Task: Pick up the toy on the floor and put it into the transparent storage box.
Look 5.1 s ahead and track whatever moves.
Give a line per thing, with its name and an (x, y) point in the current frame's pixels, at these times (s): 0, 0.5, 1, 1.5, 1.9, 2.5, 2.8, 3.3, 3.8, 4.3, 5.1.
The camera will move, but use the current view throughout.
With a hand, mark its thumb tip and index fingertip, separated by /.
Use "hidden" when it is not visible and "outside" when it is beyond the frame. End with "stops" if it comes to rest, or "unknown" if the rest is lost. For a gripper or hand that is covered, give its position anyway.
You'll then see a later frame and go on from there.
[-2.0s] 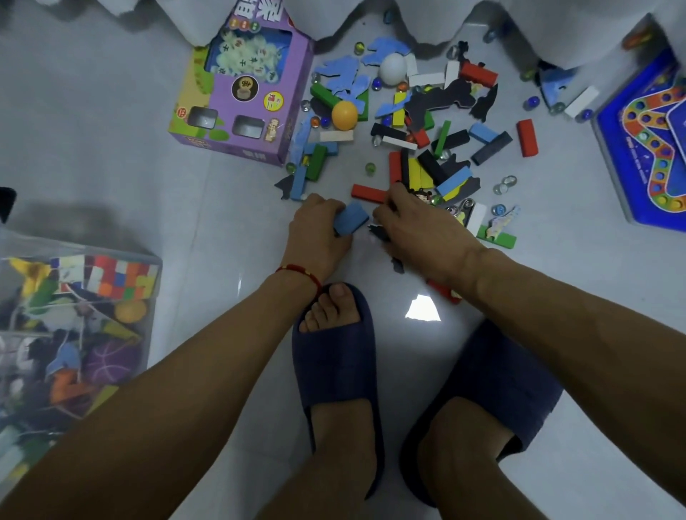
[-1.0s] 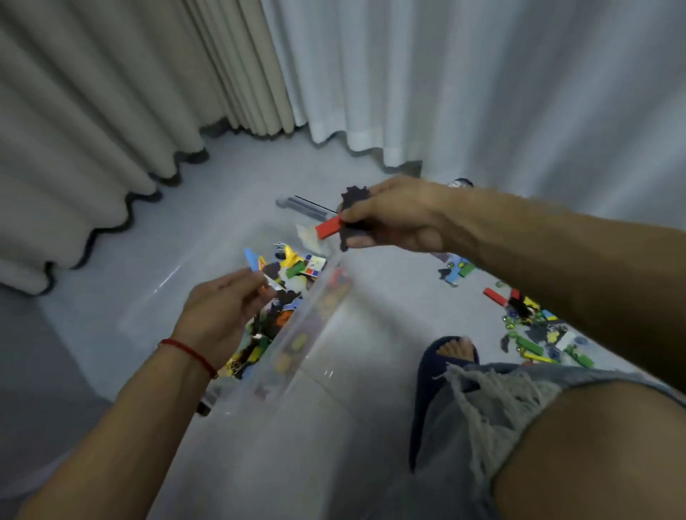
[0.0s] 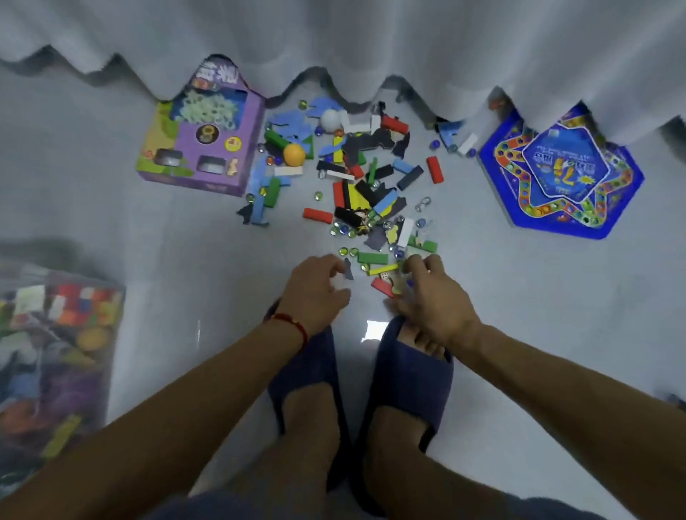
yellow and red blocks: (383, 278) (379, 271) (373, 268) (463, 264) (461, 255) (427, 277) (448, 276) (442, 263) (436, 251) (459, 262) hidden
dark gray block: (423, 275) (423, 275) (423, 275) (423, 275) (423, 275) (412, 281) (429, 267) (436, 228) (430, 244) (451, 243) hidden
green block: (423, 244) (423, 244) (423, 244) (423, 244) (423, 244) (423, 244) (423, 244) (423, 244) (420, 247) (442, 266) hidden
small white rabbit figure: hidden hidden hidden (411, 252) (411, 252) (411, 252) (411, 252) (391, 259) (368, 266) (341, 274) hidden
left hand: (347, 291)/(346, 274) (374, 280)/(372, 257) (362, 272)/(359, 260) (358, 281)/(354, 276) (379, 301)/(381, 291) (348, 325)/(363, 315) (368, 291)/(375, 292) (422, 253)/(409, 238) (411, 255)/(405, 246) (339, 275)/(351, 284) outside
right hand: (389, 300)/(406, 269) (374, 284)/(382, 264) (378, 276)/(384, 269) (456, 264)/(453, 268) (456, 243)/(448, 253) (421, 282)/(421, 269) (427, 272)/(436, 271) (435, 233)/(435, 224) (426, 254)/(438, 244) (440, 276)/(442, 280) outside

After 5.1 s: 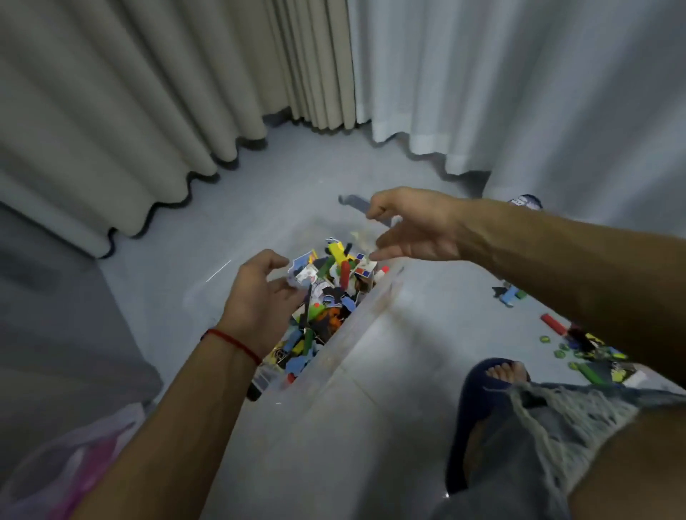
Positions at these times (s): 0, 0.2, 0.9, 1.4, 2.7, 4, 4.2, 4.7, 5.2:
left hand: (289, 261)/(291, 266) (322, 249)/(330, 246) (563, 312)/(563, 301) (556, 278)/(557, 271) (365, 248)/(367, 254) (650, 276)/(676, 255) (647, 291)/(662, 268) outside (652, 299)/(668, 309)
right hand: (363, 219)/(359, 219) (437, 229)/(432, 239) (672, 370)/(671, 366) (592, 276)/(589, 257) (484, 261)/(481, 266) outside outside outside outside

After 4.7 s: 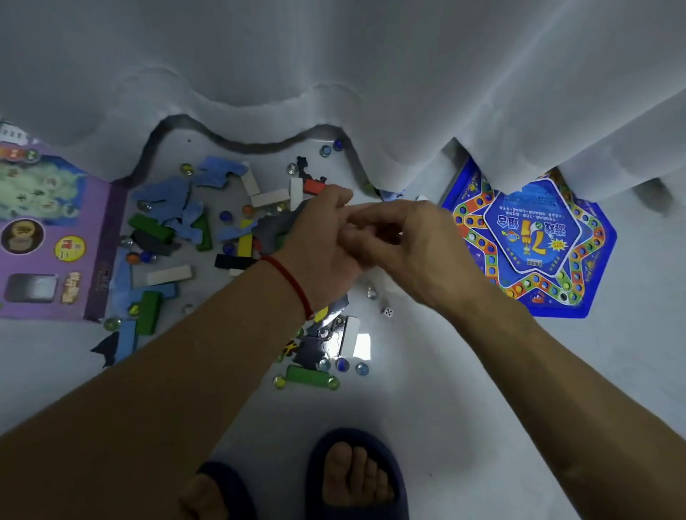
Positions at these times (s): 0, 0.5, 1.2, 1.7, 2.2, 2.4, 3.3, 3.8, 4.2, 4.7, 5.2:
handful of marbles with a die: hidden (305, 236) (299, 241) (276, 240) (261, 250) (271, 248) (308, 324) (308, 333) (301, 328) (287, 321) (297, 322)
left hand: (359, 199)/(399, 213) (300, 214)/(325, 218) (292, 214)/(318, 219) (275, 213)/(298, 215) (253, 221)/(278, 227) (263, 218)/(292, 223) (311, 295)/(335, 296) (318, 303)/(339, 306) (304, 303)/(329, 304) (284, 292)/(313, 294) (302, 290)/(324, 288)
right hand: (353, 228)/(345, 222) (404, 163)/(402, 158) (356, 182)/(366, 189) (351, 158)/(340, 135) (321, 164)/(319, 155) (313, 161)/(322, 157) (393, 291)/(394, 280) (362, 291)/(353, 277) (379, 310)/(380, 300) (347, 281)/(340, 269) (315, 289)/(309, 278)

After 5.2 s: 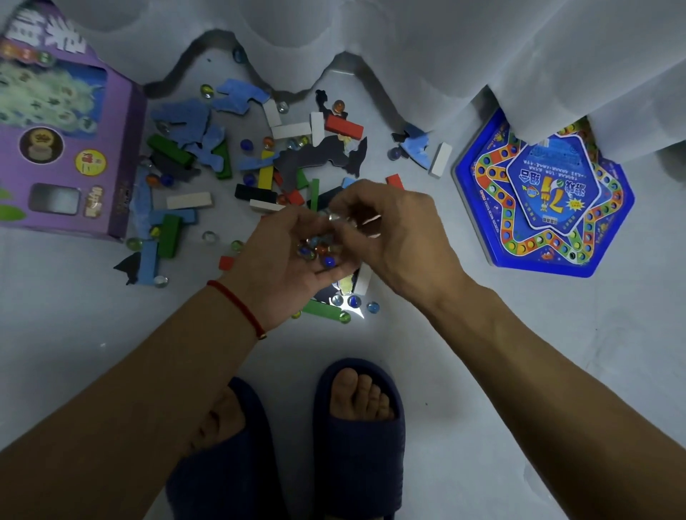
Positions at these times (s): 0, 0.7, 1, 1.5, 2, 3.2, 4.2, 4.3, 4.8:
handful of marbles with a die: (318, 252) (300, 239) (159, 332) hidden hidden hidden hidden hidden hidden
handful of glass marbles: hidden hidden hidden hidden hidden hidden (270, 380) (264, 382) (289, 370)
left hand: (325, 221)/(347, 221) (303, 206)/(330, 203) (168, 281)/(189, 274) unknown
right hand: (340, 220)/(334, 209) (348, 141)/(343, 136) (139, 287)/(126, 269) unknown

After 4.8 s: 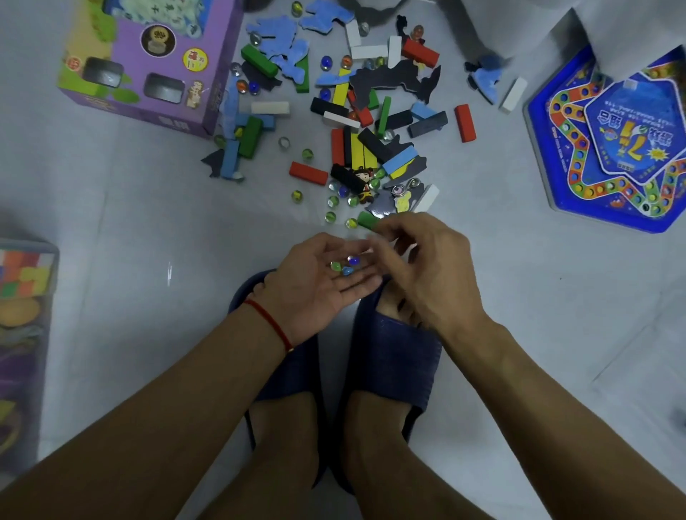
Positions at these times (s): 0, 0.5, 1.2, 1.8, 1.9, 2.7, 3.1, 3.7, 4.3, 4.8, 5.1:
handful of glass marbles: (344, 265) (336, 267) (303, 263) (280, 243) (272, 234) outside hidden hidden hidden hidden hidden
white block: (426, 199) (426, 199) (426, 199) (426, 199) (426, 199) (426, 199) (426, 199) (426, 199) (348, 250) (323, 257) (330, 256)
blue and cartoon puzzle pieces: hidden hidden (393, 198) (393, 198) (393, 198) (393, 198) (393, 198) (393, 198) (397, 201) (400, 202) (409, 190)
left hand: (348, 245)/(372, 249) (331, 248)/(359, 252) (302, 236)/(328, 230) (269, 220)/(297, 213) (264, 218)/(290, 210) outside unknown
right hand: (377, 239)/(377, 229) (380, 220)/(379, 215) (303, 236)/(305, 229) (268, 210)/(273, 197) (285, 189)/(284, 182) outside (169, 277)/(163, 290) (417, 219)/(443, 192) (376, 237)/(383, 202) (412, 211)/(421, 195) (428, 202)/(431, 197)

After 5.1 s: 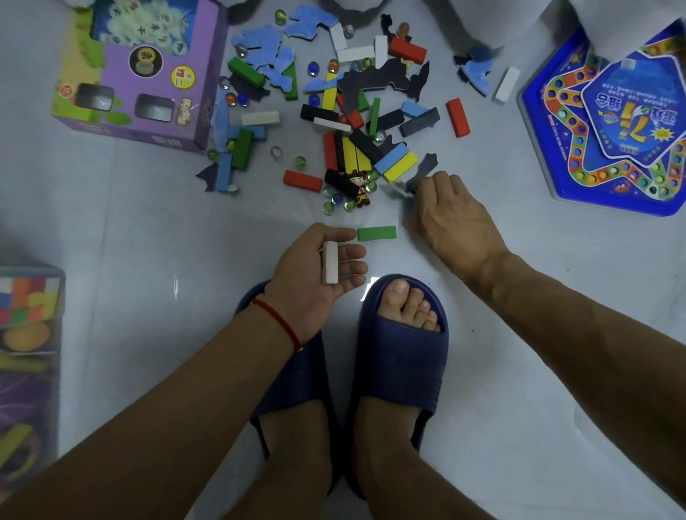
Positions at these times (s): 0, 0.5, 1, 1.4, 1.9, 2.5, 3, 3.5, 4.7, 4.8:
blue and cartoon puzzle pieces: (405, 190) (344, 246) (337, 260) (334, 269) (342, 270) outside hidden hidden hidden hidden
blue and yellow blocks: (396, 162) (396, 162) (403, 174) (423, 181) (426, 189) hidden hidden hidden hidden hidden
green block: (376, 233) (376, 233) (376, 233) (376, 233) (376, 233) (376, 233) (376, 233) (376, 233) (358, 261) (351, 267)
small dark puzzle piece: hidden hidden (407, 162) (407, 162) (407, 162) (407, 162) (407, 162) (407, 162) (347, 240) (342, 247)
left hand: (345, 234)/(360, 236) (357, 214)/(382, 222) (342, 227)/(357, 230) (330, 234)/(353, 238) (338, 236)/(360, 238) outside unknown
right hand: (425, 201)/(428, 196) (356, 237)/(356, 238) (411, 188)/(405, 153) (415, 195)/(430, 166) (427, 197)/(435, 182) unknown

